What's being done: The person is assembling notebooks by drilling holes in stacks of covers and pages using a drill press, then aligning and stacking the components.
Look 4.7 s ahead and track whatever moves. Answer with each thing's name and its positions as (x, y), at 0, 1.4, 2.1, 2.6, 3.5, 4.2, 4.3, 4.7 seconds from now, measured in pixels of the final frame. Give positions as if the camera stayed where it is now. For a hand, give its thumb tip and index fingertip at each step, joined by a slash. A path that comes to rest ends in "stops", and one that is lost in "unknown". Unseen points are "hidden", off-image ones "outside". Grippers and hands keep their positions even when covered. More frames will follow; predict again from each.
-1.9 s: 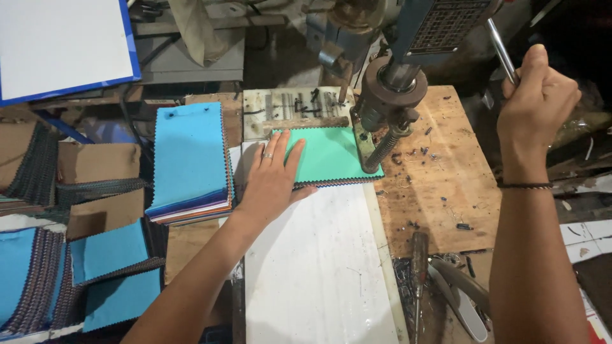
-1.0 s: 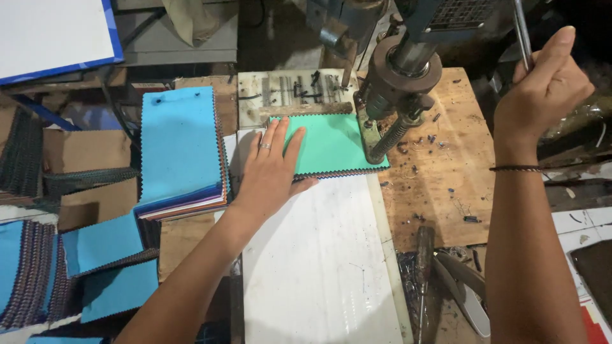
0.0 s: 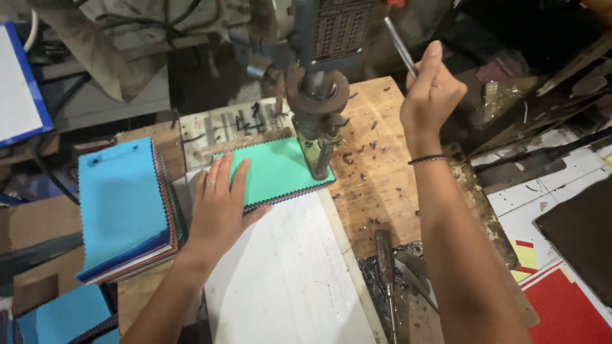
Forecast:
right hand: (436, 49)/(406, 88) (422, 45)/(410, 95) (415, 46)/(403, 83) (410, 45)/(395, 81) (404, 43)/(395, 76) (403, 42)/(393, 77) (403, 42)/(392, 77) (402, 41)/(401, 73)

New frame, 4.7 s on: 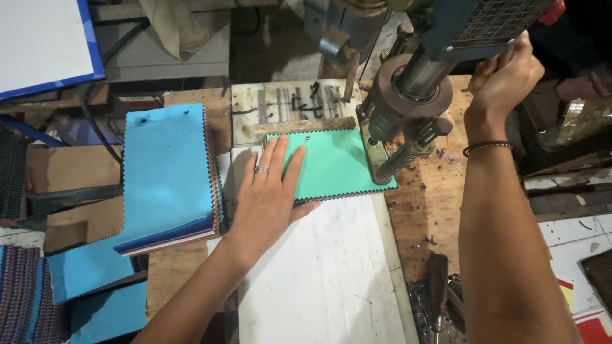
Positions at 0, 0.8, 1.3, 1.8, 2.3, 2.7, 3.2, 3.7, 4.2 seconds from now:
green and blue fabric swatch stack: (329, 164) (329, 165) (325, 169) (326, 166) (320, 208) (312, 335) outside stops
drill press feed handle with red knobs: (507, 54) (535, 44) (567, 59) (523, 58) stops
brown-handled screwdriver: (437, 298) (437, 298) (437, 298) (437, 298) (437, 298) (433, 278) outside outside outside
left hand: (320, 203)/(300, 149) (303, 204)/(305, 159) (266, 207)/(302, 164) (293, 181)/(300, 164) (285, 253)/(291, 229) (328, 335)/(287, 286) (327, 309)/(303, 277) (320, 284)/(306, 245) (318, 286)/(312, 257)
right hand: (524, 35)/(509, 76) (593, 45)/(537, 90) outside outside (445, 295)/(453, 260) (430, 296)/(438, 248) outside outside outside

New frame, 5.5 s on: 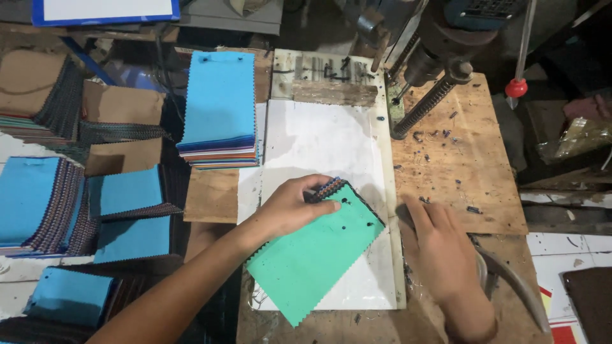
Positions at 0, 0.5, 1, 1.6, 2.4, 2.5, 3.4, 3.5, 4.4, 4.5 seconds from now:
green and blue fabric swatch stack: (316, 251) (316, 253) (330, 249) (329, 212) (333, 236) (333, 239) (329, 243) (327, 250) (293, 214) (263, 157)
brown-handled screwdriver: (405, 216) (437, 215) stops
left hand: (338, 204)/(338, 188) (341, 217)/(324, 164) (307, 266)/(289, 225) (336, 265)/(333, 265) (299, 244)/(290, 203) (303, 247)/(298, 205) (306, 260)/(298, 247) (314, 259)/(307, 262) (266, 231)/(265, 190) (230, 181)/(233, 131)
right hand: (404, 224)/(403, 194) (344, 198)/(349, 185) (377, 210)/(369, 190) (380, 184)/(385, 174) (386, 220)/(387, 189) (367, 238)/(375, 204) (348, 261)/(367, 253) (340, 262)/(363, 250) (321, 216)/(359, 177) (291, 171)/(338, 124)

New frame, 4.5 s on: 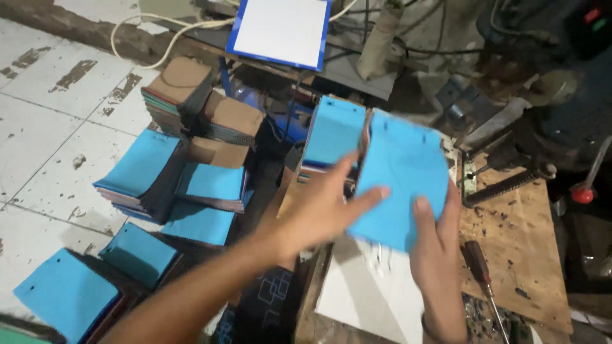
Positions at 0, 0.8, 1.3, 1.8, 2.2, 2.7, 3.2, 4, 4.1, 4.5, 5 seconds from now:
green and blue fabric swatch stack: (400, 182) (339, 126) (339, 129) (339, 129) (340, 129) (340, 124) (338, 129) stops
brown fabric swatch stack: (218, 154) (218, 154) (218, 154) (218, 154) (218, 154) (218, 154) (218, 154) (218, 154) (218, 154) (225, 152) (230, 153)
left hand: (384, 190)/(373, 159) (327, 133)/(307, 119) (323, 136)/(306, 122) (323, 139)/(306, 128) (311, 137)/(304, 127) (318, 157)/(312, 126) (304, 177)/(298, 149) (196, 189)/(193, 183) (198, 182)/(194, 177) (209, 177)/(199, 170) (205, 181)/(194, 168)
right hand: (422, 196)/(447, 175) (353, 136)/(369, 130) (356, 147)/(373, 134) (358, 148)/(372, 142) (360, 149)/(371, 140) (366, 143)/(368, 126) (357, 164)/(367, 138) (206, 177)/(209, 174) (206, 173)/(210, 171) (191, 157)/(188, 149) (194, 155)/(194, 151)

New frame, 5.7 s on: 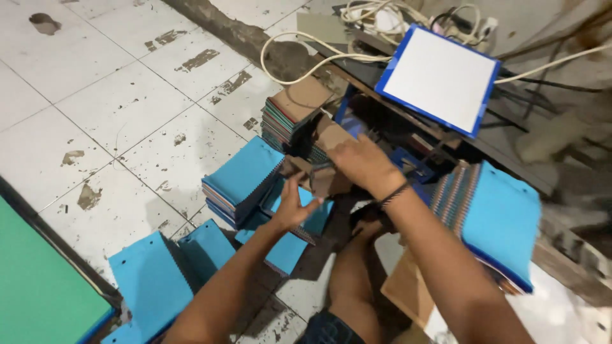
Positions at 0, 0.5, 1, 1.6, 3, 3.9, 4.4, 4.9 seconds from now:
brown fabric swatch stack: (320, 177) (381, 269) outside outside outside outside outside outside
left hand: (323, 200)/(303, 174) (375, 303)/(362, 262) outside outside outside outside outside outside
right hand: (340, 158)/(337, 160) (457, 299)/(455, 275) outside outside outside outside outside outside

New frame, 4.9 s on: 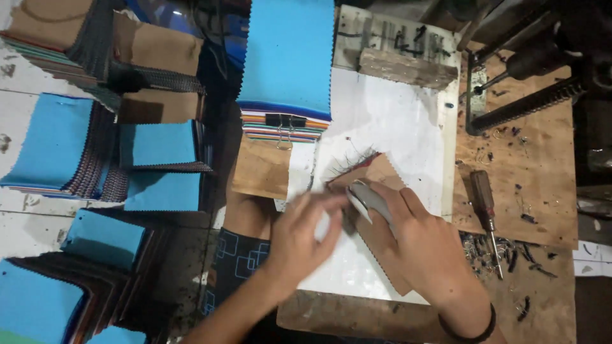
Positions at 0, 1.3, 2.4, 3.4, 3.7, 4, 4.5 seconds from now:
brown fabric swatch stack: (382, 215) (384, 211) (393, 222) (390, 225) (373, 219) stops
gray and white plier stapler: (371, 203) (366, 193) (387, 224) (504, 272) stops
left hand: (339, 216)/(346, 198) (339, 181)/(340, 178) (355, 189)/(353, 190) (382, 242)/(346, 196) (364, 265)/(344, 216) (377, 298)/(364, 247) (345, 296)/(351, 277)
right hand: (373, 217)/(373, 182) (365, 209)/(368, 175) (398, 226)/(393, 189) (430, 252)/(432, 227) (410, 269)/(408, 254) (409, 272)/(406, 258) (401, 280)/(403, 265)

